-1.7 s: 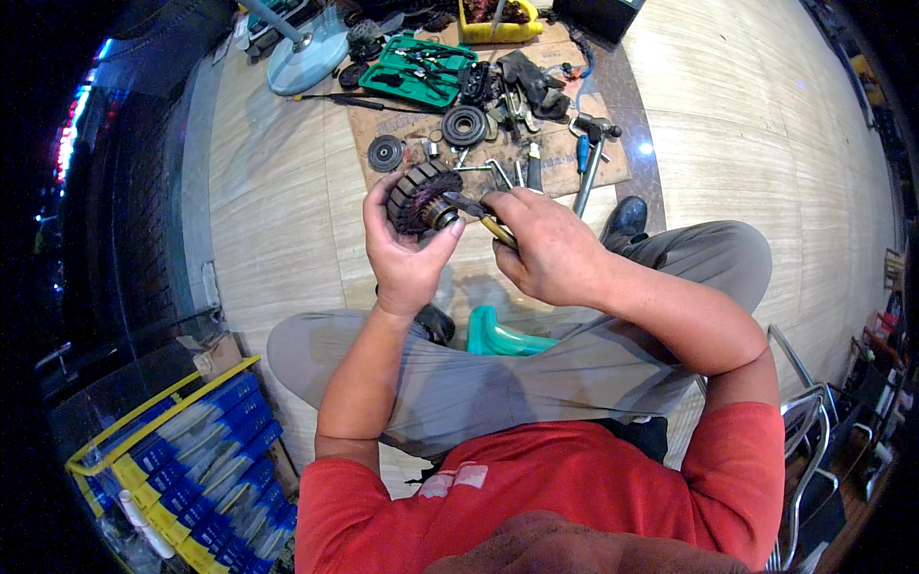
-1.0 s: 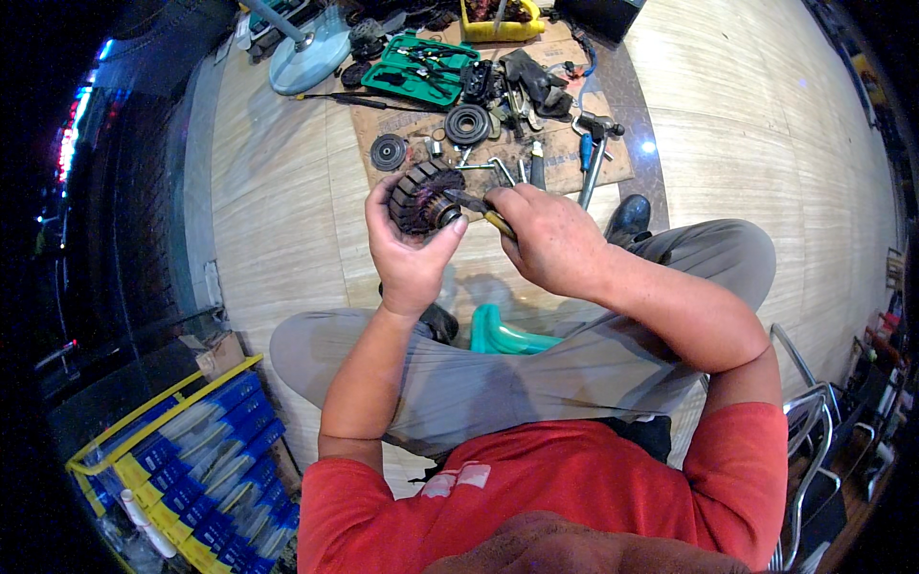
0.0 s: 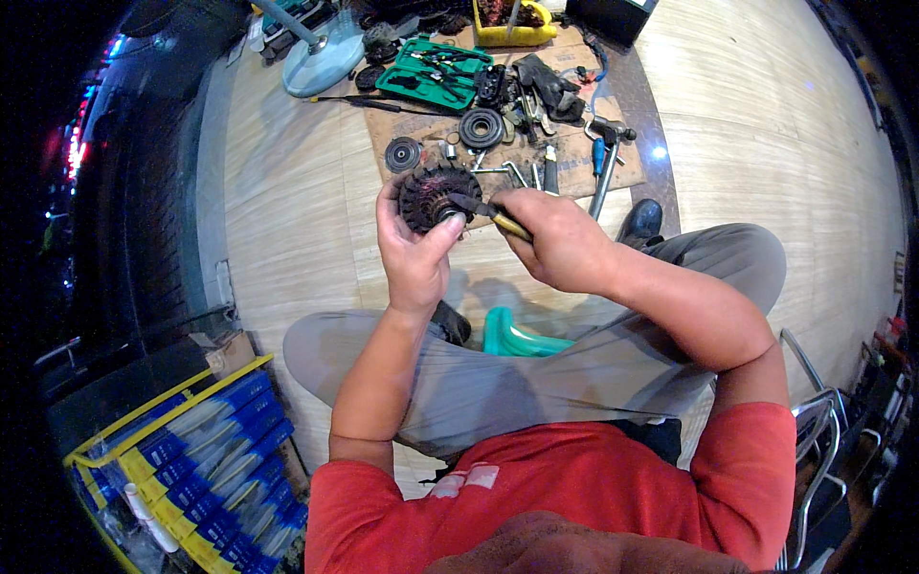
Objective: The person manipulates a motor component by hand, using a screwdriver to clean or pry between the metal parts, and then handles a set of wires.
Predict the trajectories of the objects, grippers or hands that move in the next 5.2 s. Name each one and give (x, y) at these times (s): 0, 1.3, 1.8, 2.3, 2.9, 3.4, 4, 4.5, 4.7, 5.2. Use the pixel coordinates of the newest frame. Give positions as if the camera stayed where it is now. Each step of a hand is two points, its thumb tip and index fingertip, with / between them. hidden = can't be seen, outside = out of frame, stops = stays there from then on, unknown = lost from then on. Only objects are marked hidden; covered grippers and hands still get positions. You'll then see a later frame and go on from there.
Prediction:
round motor armature with copper windings: (439, 199) (466, 208) (472, 211) (472, 209) (467, 208) (465, 215) (498, 243) (493, 184) (435, 217) (463, 207)
small yellow-handled pliers: (497, 215) (497, 215) (524, 179) (522, 186) (526, 172) (558, 140) (582, 113) (579, 136) (578, 145) (574, 169)
left hand: (456, 220)/(414, 170) (499, 231)/(450, 181) (483, 230)/(452, 178) (484, 227)/(453, 178) (468, 221)/(451, 175) (451, 230)/(454, 177) (483, 279)/(491, 200) (464, 200)/(468, 161) (434, 220)/(431, 183) (458, 216)/(455, 178)
right hand: (508, 236)/(497, 203) (513, 216)/(503, 196) (518, 208)/(518, 181) (512, 207)/(517, 184) (511, 193)/(516, 173) (530, 160)/(535, 151) (550, 126)/(550, 128) (611, 193)/(611, 190) (553, 191)/(567, 188) (498, 103)/(497, 124)

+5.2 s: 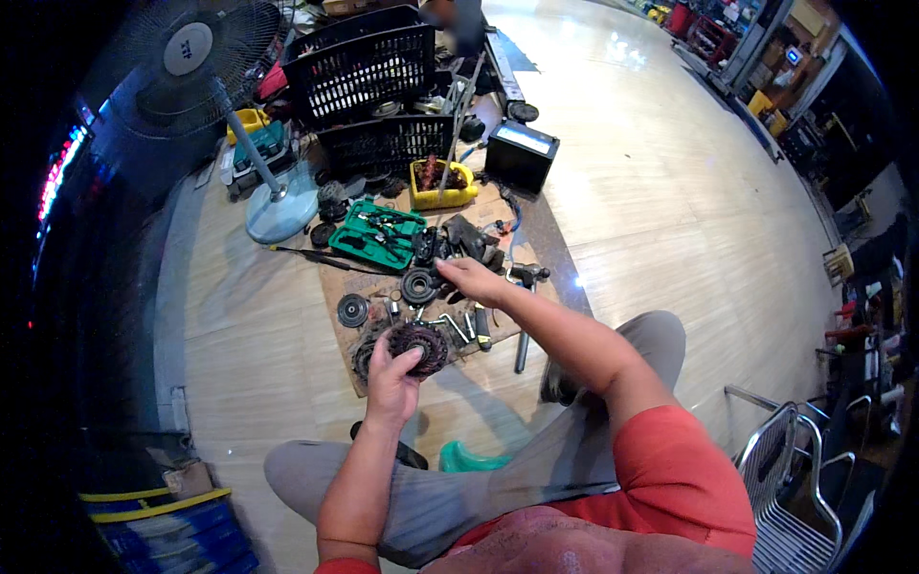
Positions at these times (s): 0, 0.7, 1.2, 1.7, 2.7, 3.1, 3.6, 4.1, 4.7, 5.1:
round motor armature with copper windings: (416, 349) (444, 361) (427, 344) (401, 334) (327, 326) (341, 332) (353, 335) (403, 346) (360, 341) (412, 358)
left hand: (414, 355)/(408, 327) (441, 355)/(437, 336) (429, 342)/(423, 317) (421, 336)/(379, 321) (309, 330)/(318, 309) (332, 335)/(330, 306) (351, 340)/(344, 309) (403, 351)/(389, 314) (347, 354)/(351, 308) (416, 377)/(400, 322)
right hand: (435, 265)/(434, 282) (451, 345)/(445, 335) (441, 333)/(444, 321) (464, 360)/(466, 352) (469, 312)/(474, 309) (482, 310)/(489, 308) (485, 319)/(479, 291) (429, 332)/(430, 349) (453, 346)/(450, 331) (440, 363)/(433, 347)

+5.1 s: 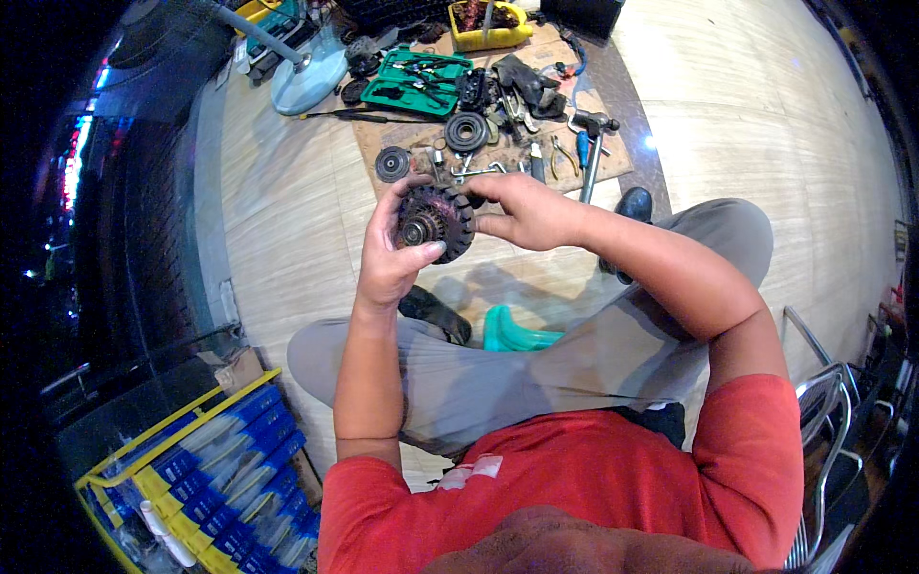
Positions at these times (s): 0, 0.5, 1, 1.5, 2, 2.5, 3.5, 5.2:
round motor armature with copper windings: (435, 222) (429, 219) (367, 197) (347, 196) (322, 201) (385, 202) (295, 213) (394, 203)
left hand: (437, 248)/(423, 177) (440, 239)/(422, 178) (371, 190)/(366, 176) (340, 194)/(331, 182) (295, 209)/(308, 188) (382, 205)/(373, 175) (263, 226)/(282, 200) (406, 197)/(383, 181)
right hand: (475, 226)/(467, 206) (486, 199)/(480, 189) (481, 234)/(494, 230) (466, 227)/(472, 223) (495, 182)/(505, 182) (477, 234)/(463, 183) (550, 143)/(553, 137) (483, 215)/(492, 207)

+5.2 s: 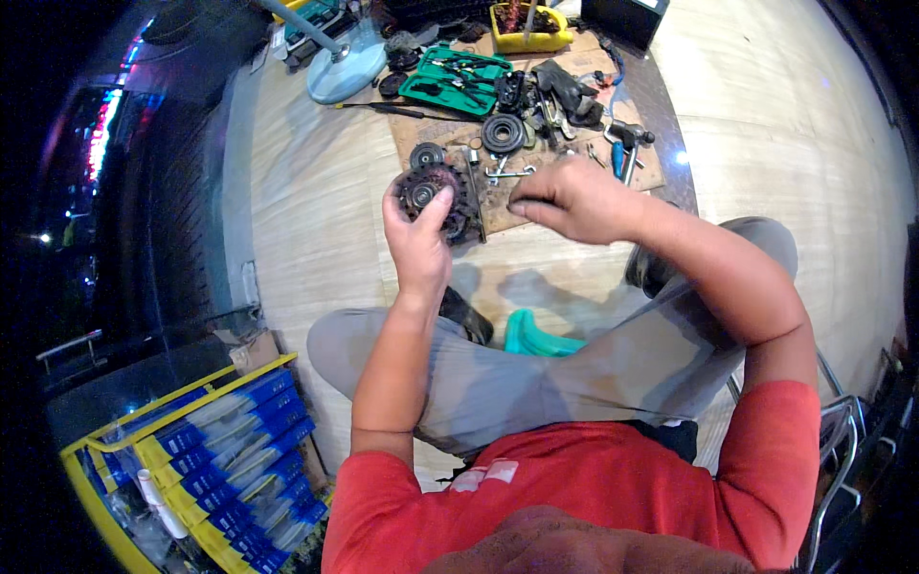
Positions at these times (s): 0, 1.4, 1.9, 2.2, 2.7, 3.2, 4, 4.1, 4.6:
round motor armature with copper windings: (431, 197) (471, 209) (424, 199) (378, 197) (369, 196) (458, 207) (423, 195) (403, 193) (367, 188)
left hand: (444, 192)/(421, 174) (480, 217)/(457, 175) (406, 203)/(413, 167) (346, 207)/(360, 170) (340, 211)/(357, 170) (463, 225)/(444, 167) (434, 191)/(417, 171) (402, 189)/(402, 173) (344, 194)/(357, 172)
right hand: (520, 216)/(529, 208) (500, 209)/(487, 205) (516, 201)/(528, 194) (556, 147)/(564, 141) (603, 131)/(611, 127) (534, 219)/(508, 158) (533, 217)/(537, 210) (529, 227)/(539, 220) (536, 157)/(542, 153)

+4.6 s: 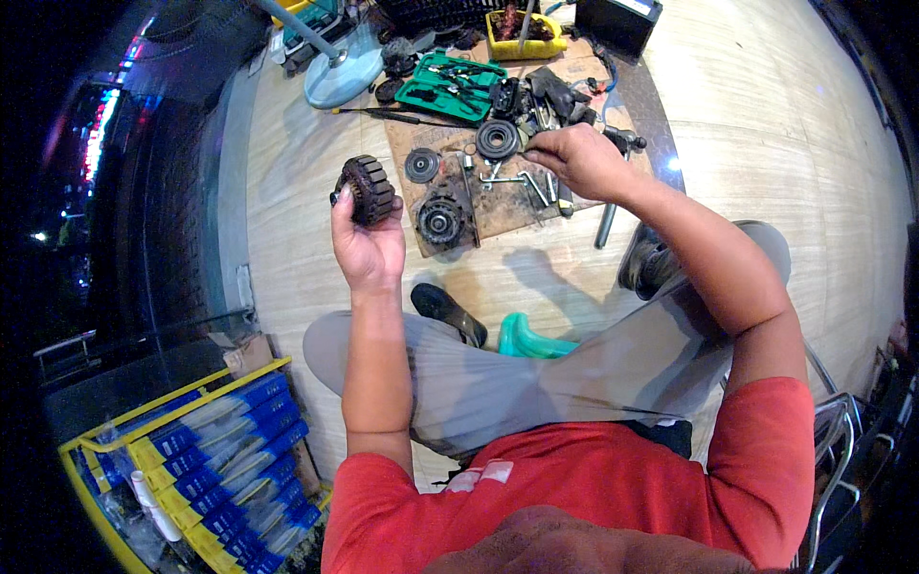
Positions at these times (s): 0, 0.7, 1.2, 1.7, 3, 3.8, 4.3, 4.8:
round motor armature with copper windings: (365, 189) (425, 200) (439, 202) (416, 202) (440, 208) (433, 201) (403, 189) (404, 193)
left hand: (343, 194)/(355, 173) (425, 204)/(415, 173) (426, 205)/(430, 176) (404, 205)/(409, 169) (443, 219)/(426, 172) (442, 196)/(424, 177) (376, 190)/(390, 173) (383, 198)/(398, 174)
right hand: (530, 160)/(536, 157) (516, 216)/(485, 175) (499, 196)/(502, 191) (562, 154)/(565, 146) (552, 216)/(526, 150) (521, 211)/(518, 201) (541, 174)/(542, 167) (553, 148)/(552, 138)

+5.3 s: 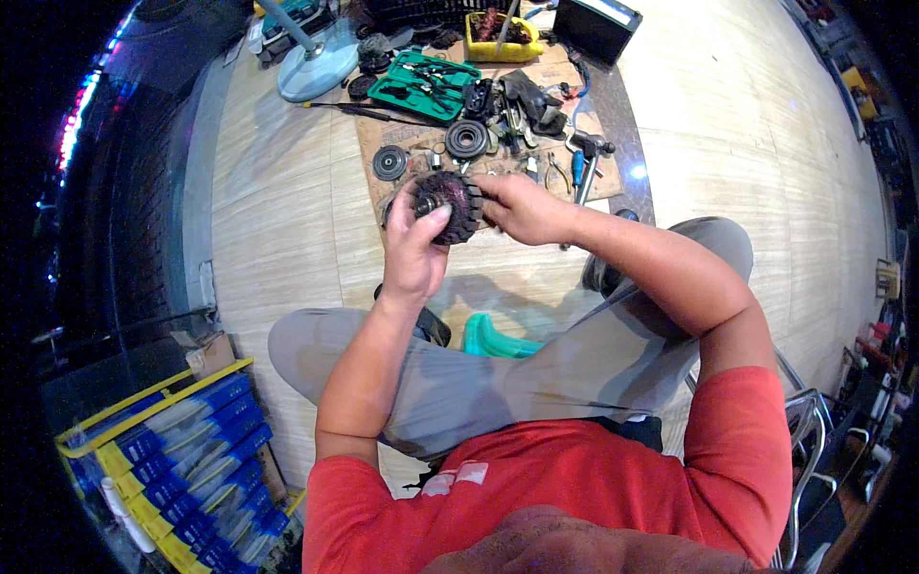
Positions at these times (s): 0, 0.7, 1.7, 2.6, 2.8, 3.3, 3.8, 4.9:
round motor armature with copper windings: (447, 207) (382, 189) (455, 210) (385, 190) (376, 186) (401, 194) (409, 198) (447, 208)
left hand: (442, 211)/(434, 171) (352, 191)/(371, 165) (460, 224)/(447, 174) (378, 183)/(377, 172) (349, 183)/(364, 166) (383, 198)/(395, 167) (393, 202)/(399, 167) (450, 215)/(436, 168)
right hand: (474, 211)/(462, 191) (540, 141)/(538, 133) (493, 231)/(466, 188) (509, 203)/(528, 200) (515, 181)/(533, 182) (515, 181)/(516, 164) (489, 182)/(490, 180) (501, 222)/(478, 160)

